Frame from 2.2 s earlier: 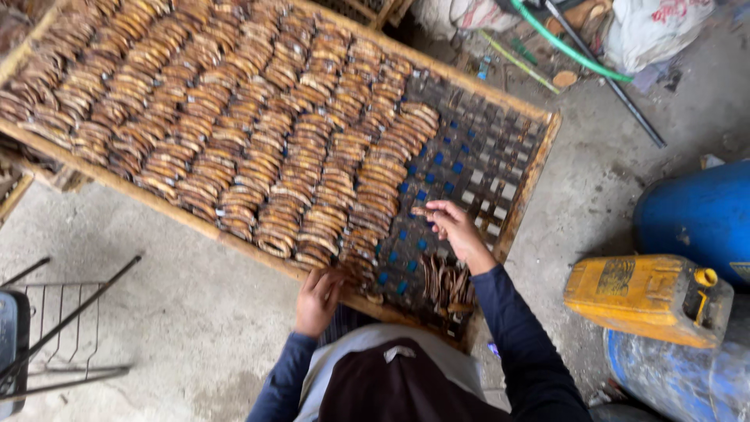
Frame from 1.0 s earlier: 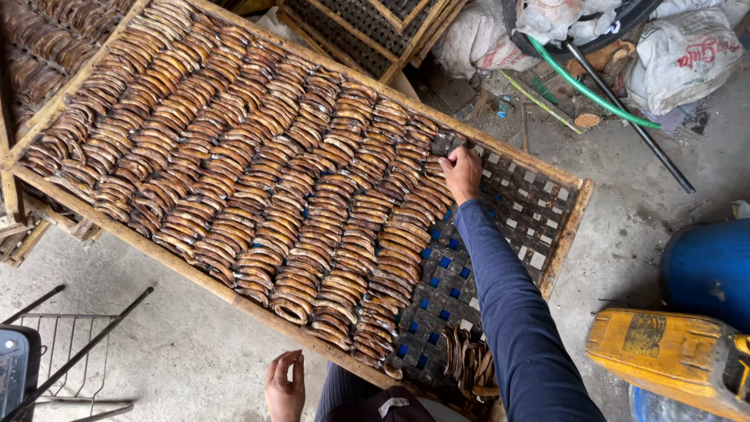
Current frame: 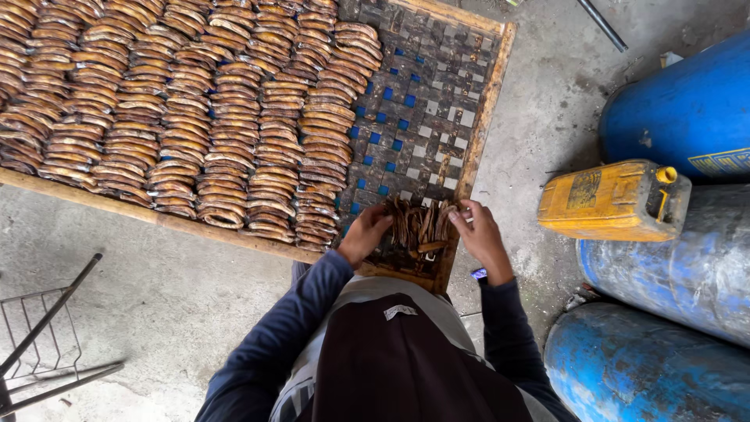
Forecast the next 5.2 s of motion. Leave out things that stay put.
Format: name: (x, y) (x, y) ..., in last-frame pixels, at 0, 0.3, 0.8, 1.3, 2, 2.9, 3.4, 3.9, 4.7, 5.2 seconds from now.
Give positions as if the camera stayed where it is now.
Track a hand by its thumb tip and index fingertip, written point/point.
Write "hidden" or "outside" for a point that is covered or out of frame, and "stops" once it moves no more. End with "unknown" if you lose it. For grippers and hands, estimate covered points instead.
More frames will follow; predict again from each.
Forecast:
bunch of dried banana strips: (420, 225) (419, 225) (429, 221) (423, 217) (385, 211) (347, 210) (342, 203) (295, 221) (283, 224) (293, 177)
dried banana strip: hidden hidden hidden hidden hidden (367, 189) (367, 129) (407, 65) (350, 26) (354, 18)
left hand: (390, 218)/(383, 208) (400, 206)/(390, 201) (425, 226)/(410, 205) (429, 229)/(406, 206) (366, 185)/(390, 188) (351, 195)/(366, 194) (349, 189)/(365, 188) (296, 211)/(309, 207) (281, 222)/(290, 217) (291, 172)/(299, 172)
right hand: (451, 217)/(462, 203) (429, 218)/(450, 193) (435, 218)/(449, 201) (436, 213)/(440, 196) (426, 209)/(437, 184) (380, 177)/(376, 164) (396, 128)/(394, 120) (413, 47)/(406, 45) (355, 27)/(345, 26) (336, 85)/(333, 78)

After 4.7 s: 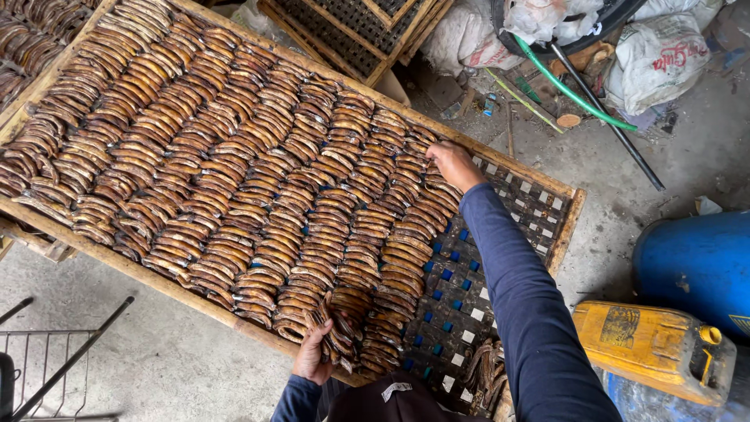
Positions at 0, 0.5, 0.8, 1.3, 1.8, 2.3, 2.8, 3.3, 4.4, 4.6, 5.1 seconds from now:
bunch of dried banana strips: (335, 331) (361, 293) (365, 277) (367, 276) (363, 284) (327, 314) (316, 313) (345, 297) (356, 294) (342, 302) (328, 305)
dried banana strip: (432, 159) (448, 165) stops
dried banana strip: hidden hidden (382, 267) (385, 263) (383, 261) (449, 171) (438, 159) (452, 160) stops
dried banana strip: hidden hidden hidden hidden hidden hidden hidden hidden (411, 238) (438, 186) (456, 157)
left hand: (329, 322)/(337, 316) (354, 280)/(361, 280) (360, 265)/(372, 263) (368, 266)/(373, 261) (361, 269)/(372, 262) (316, 298)/(331, 288) (307, 298)/(320, 288) (327, 276)/(341, 262) (345, 272)/(367, 267) (331, 281)/(349, 277) (314, 288)/(337, 284)
right hand: (433, 156)/(425, 154) (415, 212)/(412, 205) (389, 277)/(382, 260) (387, 277)/(387, 259) (403, 261)/(396, 254) (455, 181)/(454, 165) (444, 155)/(439, 148) (399, 228)/(398, 216) (426, 237)/(421, 234) (448, 192)/(450, 191) (461, 155)/(461, 151)

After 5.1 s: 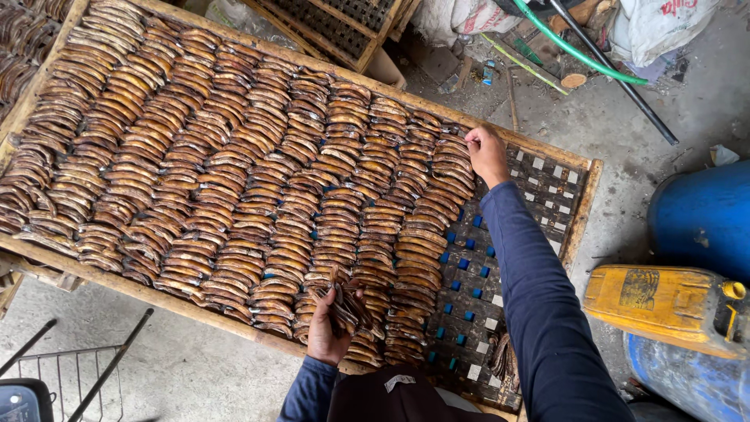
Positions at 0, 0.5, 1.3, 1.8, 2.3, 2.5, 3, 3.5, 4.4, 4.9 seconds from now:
bunch of dried banana strips: (346, 305) (373, 288) (389, 290) (388, 286) (404, 304) (405, 302) (368, 307) (364, 311) (367, 317) (384, 310)
dried banana strip: hidden hidden hidden hidden (393, 275) (401, 267) (456, 119) (461, 131) stops
left hand: (330, 290)/(352, 282) (353, 270)/(376, 261) (355, 260)/(386, 259) (356, 261)/(398, 260) (368, 263)/(409, 265) (383, 264)/(411, 266) (352, 284)/(374, 282) (343, 287)/(365, 283) (349, 291)/(372, 287) (367, 287)/(387, 285)
right hand: (466, 136)/(466, 131) (408, 243)/(400, 229) (399, 285)/(387, 276) (395, 288)/(396, 268) (394, 272)/(394, 263) (408, 256)/(410, 252) (462, 124)/(465, 113) (470, 130)/(466, 126) (475, 139)/(468, 125) (405, 291)/(397, 276)

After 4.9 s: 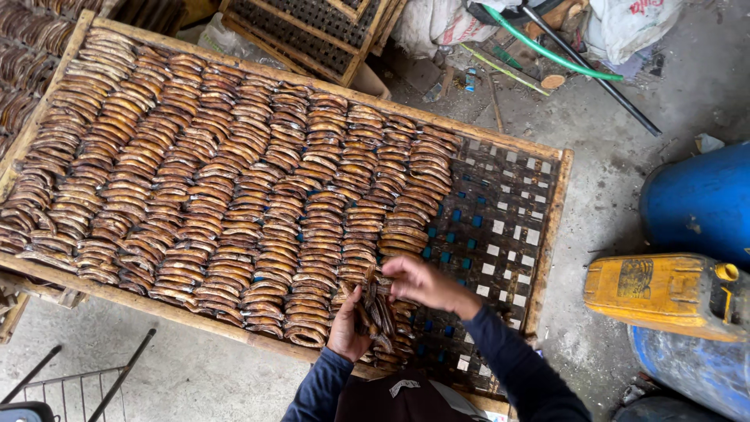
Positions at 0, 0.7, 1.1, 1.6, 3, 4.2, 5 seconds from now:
bunch of dried banana strips: (375, 308) (371, 319) (366, 325) (369, 325) (372, 330) (365, 331) (398, 331)
dried banana strip: hidden (472, 141) (472, 141) (479, 142) (473, 147) (468, 138) (489, 148)
left hand: (356, 287)/(377, 285) (357, 302)/(373, 298) (350, 309)/(370, 304) (355, 306)/(374, 304) (356, 310)/(373, 306) (351, 313)/(367, 310) (374, 307)/(402, 297)
right hand: (394, 288)/(385, 274) (458, 138)/(457, 133) (477, 136)/(484, 131) (483, 144)/(487, 139) (479, 146)/(478, 133) (461, 136)/(462, 132) (421, 339)/(423, 314)

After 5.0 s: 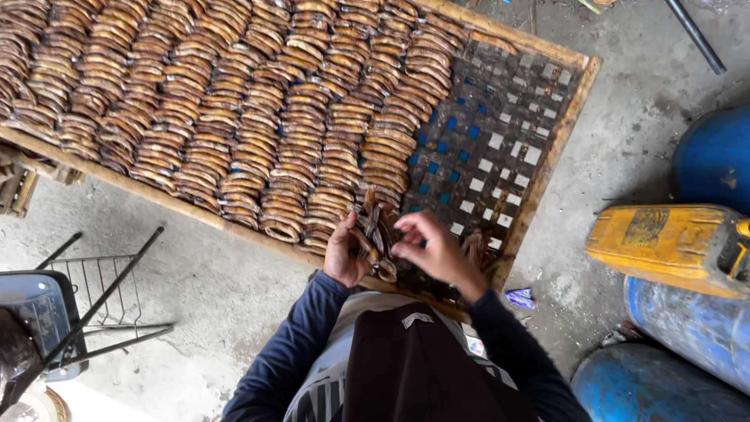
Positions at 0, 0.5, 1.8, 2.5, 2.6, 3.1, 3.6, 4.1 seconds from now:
bunch of dried banana strips: (374, 238) (378, 258) (369, 242) (380, 229) (383, 229) (381, 224) (375, 236) (371, 220)
dried banana strip: hidden (403, 251) (395, 241) (406, 248) (407, 249) (391, 257) (400, 268) (400, 268)
left hand: (352, 213)/(382, 207) (383, 241)/(390, 234) (384, 252)/(391, 227) (391, 239)/(387, 220) (394, 240)/(390, 215) (389, 235)/(380, 212) (385, 227)/(389, 221) (383, 216)/(385, 207)
right hand: (394, 247)/(399, 223) (411, 251)/(410, 240) (401, 250)/(409, 228) (418, 254)/(422, 248) (419, 255)/(424, 251) (402, 254)/(396, 247) (405, 242)/(406, 236) (408, 231)/(409, 225)

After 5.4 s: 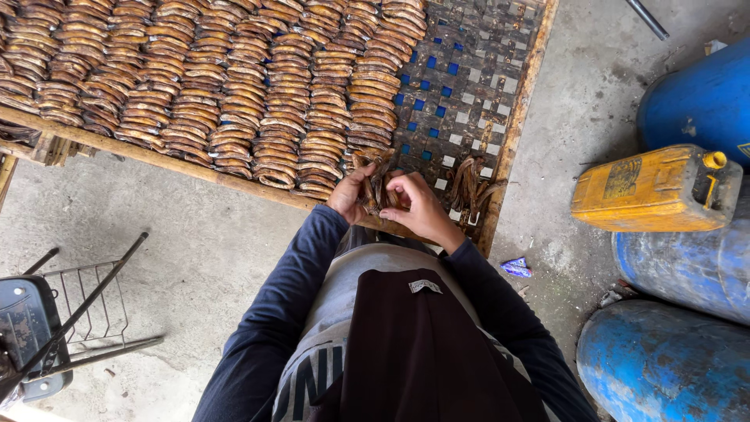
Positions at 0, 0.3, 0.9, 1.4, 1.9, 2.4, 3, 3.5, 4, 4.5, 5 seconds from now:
bunch of dried banana strips: (377, 186) (369, 190) (365, 186) (373, 187) (382, 191) (377, 199) (370, 197) (373, 180) (375, 176) (327, 166) (372, 180)
dried banana strip: (386, 191) (401, 182) (394, 181) (401, 199) stops
dried banana strip: hidden hidden hidden hidden hidden (385, 175) (401, 189) hidden hidden hidden (403, 191)
dried banana strip: hidden hidden hidden hidden hidden hidden hidden hidden (376, 197) (369, 178) (402, 183)
left hand: (373, 165)/(395, 173) (373, 174)/(382, 171) (373, 172)/(373, 168) (389, 186)/(387, 179) (369, 164)/(394, 170) (368, 162)/(395, 176) (373, 175)/(376, 175) (343, 151)/(391, 159) (350, 152)/(389, 157) (318, 142)/(329, 142) (380, 178)/(378, 166)
right hand: (386, 213)/(395, 191) (404, 192)/(405, 179) (404, 193)/(402, 191) (412, 201)/(412, 195) (413, 184)/(415, 179) (397, 183)/(397, 173) (416, 196)/(418, 190) (388, 206)/(393, 192) (369, 214)/(374, 197) (385, 171)/(381, 164) (418, 185)/(418, 181)

